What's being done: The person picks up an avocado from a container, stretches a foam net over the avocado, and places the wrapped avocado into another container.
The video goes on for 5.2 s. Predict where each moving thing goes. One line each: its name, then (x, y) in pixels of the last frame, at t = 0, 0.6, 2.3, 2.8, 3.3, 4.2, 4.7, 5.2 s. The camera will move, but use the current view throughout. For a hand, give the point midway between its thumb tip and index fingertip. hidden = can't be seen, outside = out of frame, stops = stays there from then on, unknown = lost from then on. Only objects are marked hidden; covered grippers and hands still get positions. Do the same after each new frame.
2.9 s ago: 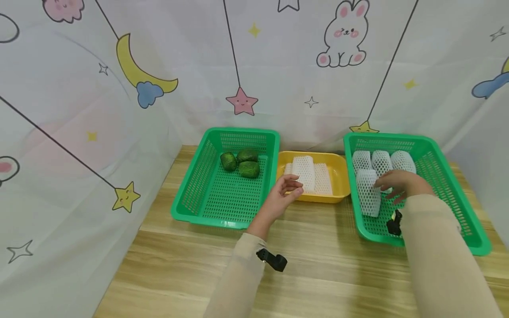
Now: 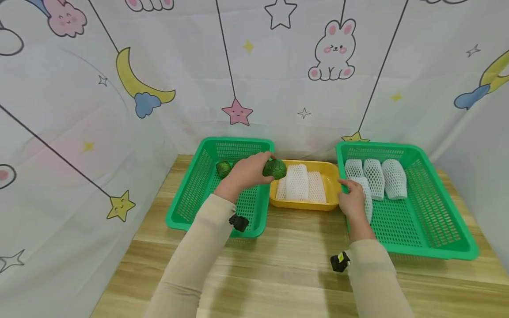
green avocado: (274, 169) (300, 185) (311, 225) (310, 224) stops
white foam net: (297, 182) (297, 182) (297, 182) (297, 182) (297, 182) (279, 172) (299, 184) (316, 210)
left hand: (270, 169) (295, 184) (305, 221) (304, 219) (276, 191) (268, 176) (272, 183) (304, 200)

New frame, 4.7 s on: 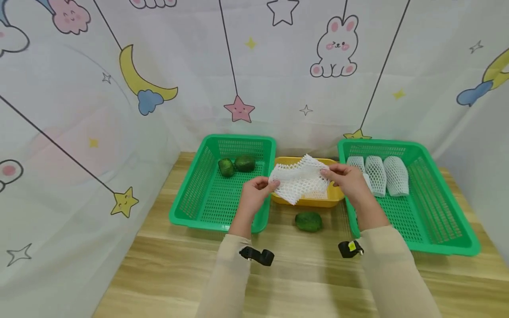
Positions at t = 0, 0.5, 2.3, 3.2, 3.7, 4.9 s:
green avocado: (309, 222) (309, 222) (306, 215) (291, 158) (284, 166) (280, 175)
white foam net: (300, 179) (316, 205) (280, 178) stops
left hand: (273, 180) (305, 197) (281, 183) (283, 185) (283, 183) (280, 182)
right hand: (313, 173) (309, 176) (305, 209) (288, 152) (281, 163) (275, 176)

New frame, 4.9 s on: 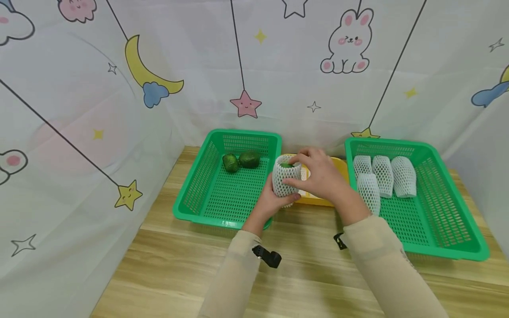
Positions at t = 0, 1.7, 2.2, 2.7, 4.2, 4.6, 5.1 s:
green avocado: (287, 173) (390, 197) (392, 199) stops
green avocado: (231, 163) (231, 163) (231, 163) (231, 163) (230, 175) (239, 166) (268, 167)
white foam net: (286, 178) (390, 197) (392, 199) stops
left hand: (286, 180) (284, 176) (283, 177) (284, 177) (230, 173) (236, 165) (265, 163)
right hand: (282, 174) (390, 190) unknown

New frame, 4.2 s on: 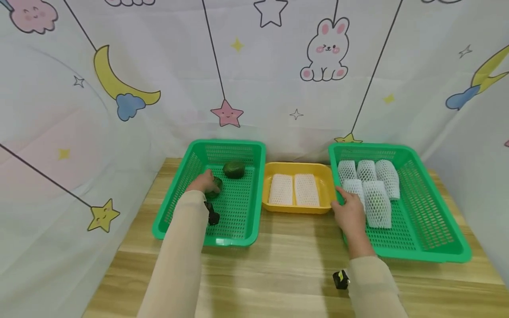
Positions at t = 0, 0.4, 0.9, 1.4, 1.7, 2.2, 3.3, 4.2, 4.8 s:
green avocado: (215, 185) (222, 177) (252, 178) (277, 185) (286, 193) (294, 204) (302, 231) stops
left hand: (214, 184) (219, 175) (249, 173) (274, 183) (283, 190) (290, 202) (297, 228) (266, 202) (265, 200)
right hand: (331, 193) (331, 192) (331, 192) (331, 193) (331, 192) (331, 192) (331, 192) (303, 188) (308, 175)

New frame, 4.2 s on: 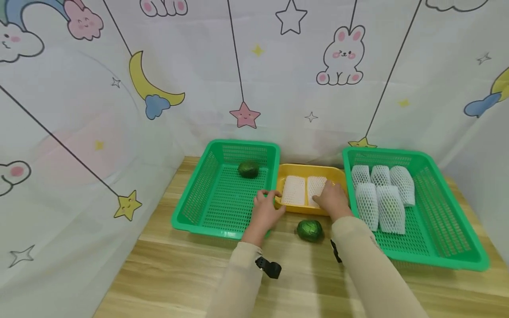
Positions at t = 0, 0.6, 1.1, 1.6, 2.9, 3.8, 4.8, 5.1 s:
green avocado: (309, 231) (309, 231) (309, 231) (309, 231) hidden (298, 180) (295, 176) (292, 184)
white foam net: (317, 190) (318, 183) (300, 193) (302, 193) (291, 197) stops
left hand: (279, 200) (278, 198) (290, 193) (281, 192) (293, 193) stops
right hand: (316, 189) (321, 177) (297, 179) (315, 194) unknown

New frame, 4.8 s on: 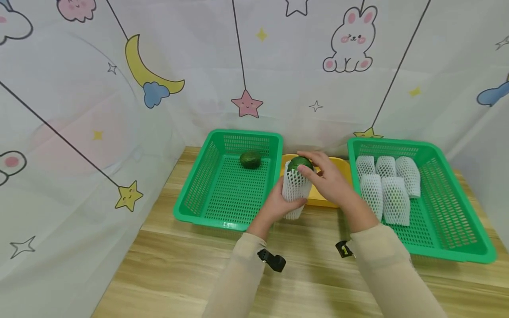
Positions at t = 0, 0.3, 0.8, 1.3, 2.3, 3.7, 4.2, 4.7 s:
green avocado: (300, 170) (296, 177) (303, 164) (299, 172) (296, 176) hidden hidden (420, 203)
white foam net: (296, 190) (295, 192) (298, 177) (298, 175) (296, 176) hidden hidden (420, 203)

